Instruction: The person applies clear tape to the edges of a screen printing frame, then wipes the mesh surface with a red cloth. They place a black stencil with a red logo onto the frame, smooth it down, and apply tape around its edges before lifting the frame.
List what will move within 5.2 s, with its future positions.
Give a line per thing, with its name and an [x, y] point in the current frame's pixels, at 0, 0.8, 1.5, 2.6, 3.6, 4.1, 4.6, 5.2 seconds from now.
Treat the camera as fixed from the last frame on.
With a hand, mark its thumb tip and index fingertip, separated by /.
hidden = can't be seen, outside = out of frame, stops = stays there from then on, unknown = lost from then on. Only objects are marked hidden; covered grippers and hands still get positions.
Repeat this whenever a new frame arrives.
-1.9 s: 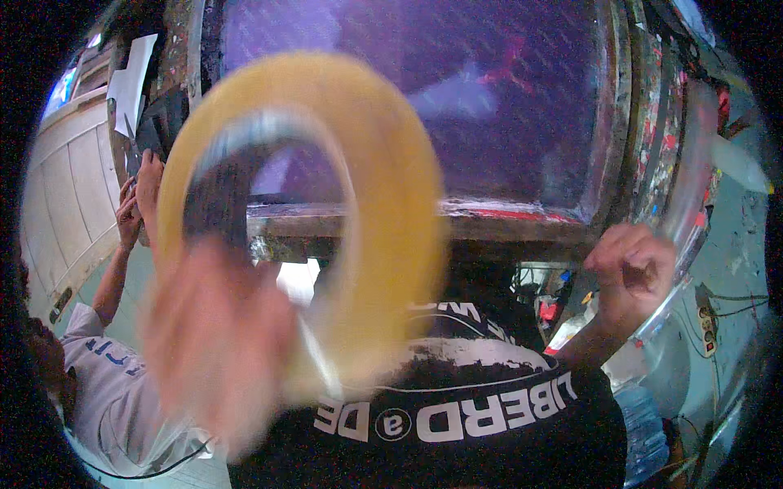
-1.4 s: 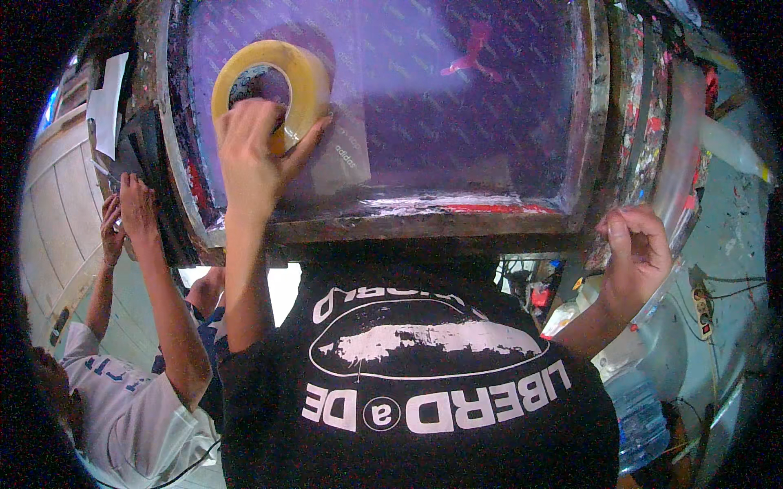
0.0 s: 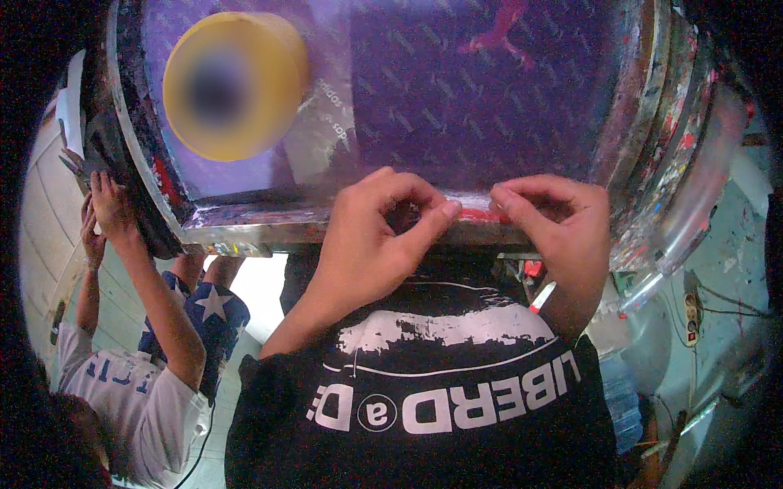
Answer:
strip of clear tape: [476, 202] [488, 206] [463, 177] [461, 168] [461, 180] [461, 165] [482, 160] [482, 158]
left hand: [446, 211]/[431, 210] [452, 214]/[434, 209] [442, 178]/[420, 187] [444, 170]/[418, 175] [441, 178]/[414, 171] [442, 160]/[409, 158] [447, 159]/[411, 157] [441, 153]/[413, 146]
right hand: [498, 198]/[498, 188] [513, 201]/[515, 194] [482, 168]/[490, 167] [476, 158]/[492, 162] [486, 179]/[522, 174] [475, 154]/[518, 162] [513, 144]/[535, 157] [524, 129]/[533, 139]

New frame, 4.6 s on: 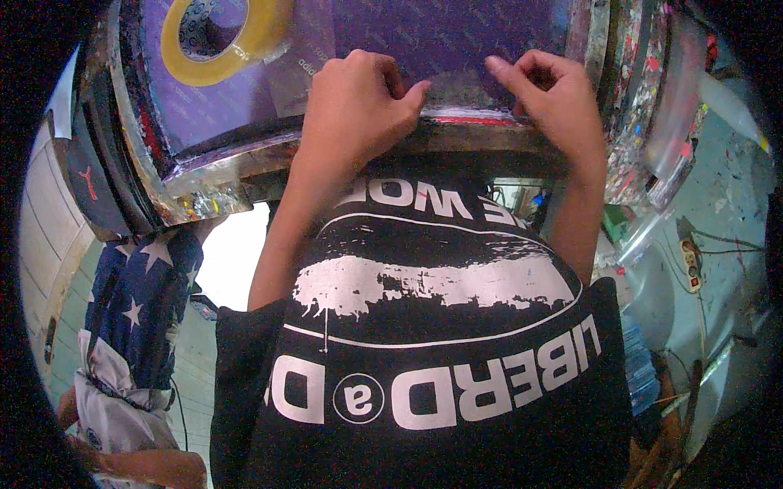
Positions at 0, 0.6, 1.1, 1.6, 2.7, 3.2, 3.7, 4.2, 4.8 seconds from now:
left hand: [424, 88]/[390, 95] [418, 85]/[391, 84] [428, 140]/[436, 95] [412, 129]/[428, 84] [436, 109]/[449, 77] [433, 119]/[448, 87] [438, 134]/[454, 99] [436, 163]/[451, 130] [455, 81]/[418, 1]
right hand: [486, 68]/[510, 87] [494, 58]/[505, 72] [462, 121]/[467, 87] [454, 103]/[472, 66] [477, 118]/[488, 79] [483, 126]/[482, 90] [475, 143]/[472, 103] [483, 163]/[499, 117] outside

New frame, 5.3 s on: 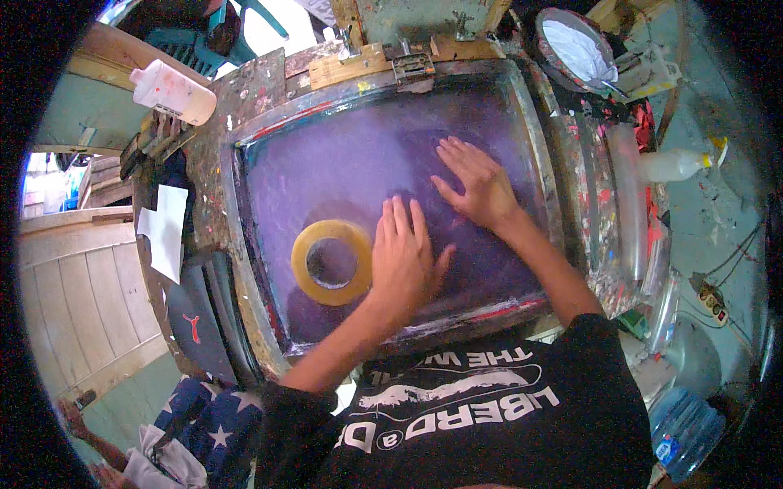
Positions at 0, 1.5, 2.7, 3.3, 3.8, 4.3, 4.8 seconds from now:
roll of clear yellowish tape: [333, 260] [333, 260] [333, 260] [333, 260] [329, 255] [611, 276] [615, 319]
red cloth: [654, 224] [654, 224] [654, 224] [654, 224] [690, 251] [720, 359] [652, 409]
right hand: [436, 179]/[446, 137] [469, 184]/[504, 145] [486, 301]/[520, 290] [647, 230]/[652, 225] [711, 216]/[704, 213] [758, 315]/[744, 316] [718, 319]/[720, 331]

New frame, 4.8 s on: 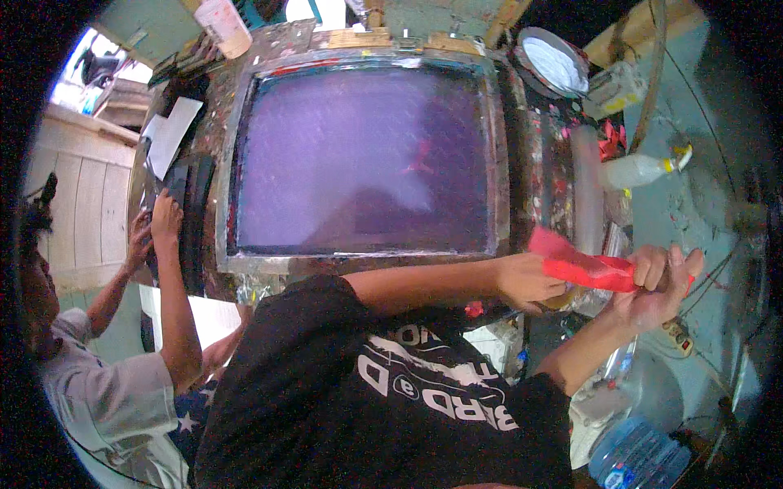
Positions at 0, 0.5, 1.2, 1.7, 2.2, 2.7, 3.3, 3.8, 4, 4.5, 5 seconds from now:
roll of clear yellowish tape: [560, 297] [538, 262] stops
red cloth: [593, 268] [449, 150] [350, 96] [330, 208] [317, 200] [403, 240] [392, 232] [456, 237] [472, 188] [475, 224] [470, 118]
left hand: [548, 300]/[564, 285] [424, 192]/[423, 176] [302, 229]/[288, 213] [304, 228]/[291, 213] [298, 228]/[288, 213] [297, 228]/[289, 213] [297, 229]/[290, 216] [296, 230]/[289, 215] [297, 233]/[290, 217] [299, 228]/[292, 212] [297, 233]/[290, 219]
right hand: [673, 257]/[679, 279] [424, 195]/[423, 174] [368, 100]/[343, 85] [363, 229]/[339, 221] [345, 214]/[329, 217] [440, 257]/[418, 255] [415, 249]/[405, 240] [475, 248]/[467, 244] [488, 200]/[485, 199] [495, 239]/[489, 236] [488, 130]/[483, 127]

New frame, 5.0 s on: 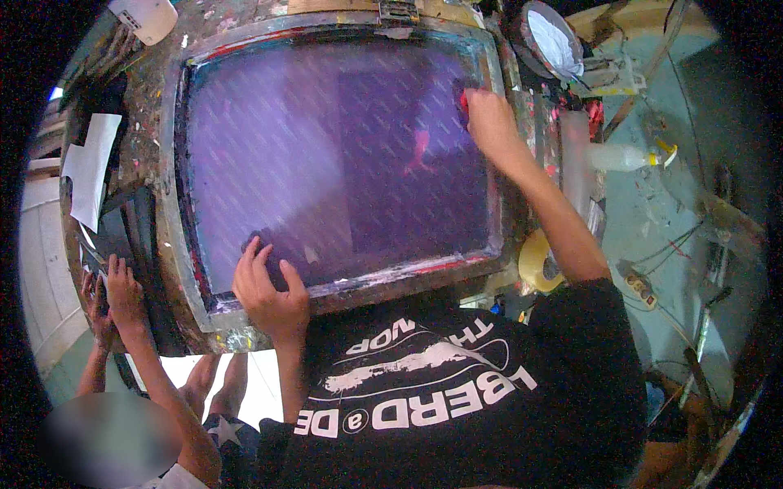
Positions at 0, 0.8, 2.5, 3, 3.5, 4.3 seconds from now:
red cloth: [465, 100] [409, 46] [412, 267] [336, 285] [450, 253] [448, 231]
right hand: [477, 110]/[471, 105] [422, 62]/[408, 41] [422, 267]/[408, 260] [352, 283]/[344, 283] [468, 255]/[446, 252] [462, 238]/[452, 230]

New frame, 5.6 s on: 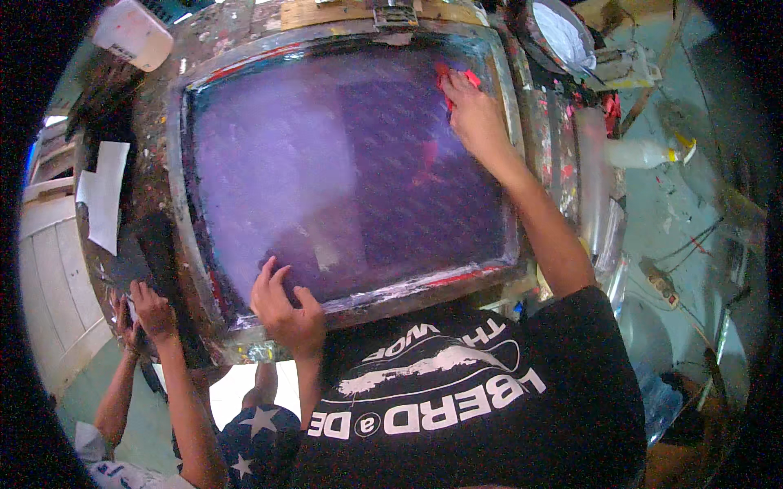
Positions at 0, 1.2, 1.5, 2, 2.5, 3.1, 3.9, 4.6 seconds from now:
red cloth: [454, 81] [321, 66] [341, 190] [319, 71] [470, 71] [524, 223] [581, 250] [547, 204]
left hand: [294, 290]/[284, 268] [299, 281]/[288, 263] [298, 282]/[287, 262] [296, 276]/[283, 256] [300, 275]/[287, 255] [290, 273]/[282, 258] [343, 307]/[314, 283] [312, 328]/[290, 302]
right hand: [459, 105]/[443, 75] [349, 73]/[312, 75] [360, 205]/[328, 206] [333, 84]/[314, 80] [476, 91]/[466, 77] [538, 228]/[535, 206] [600, 235]/[590, 235] [519, 227]/[536, 207]

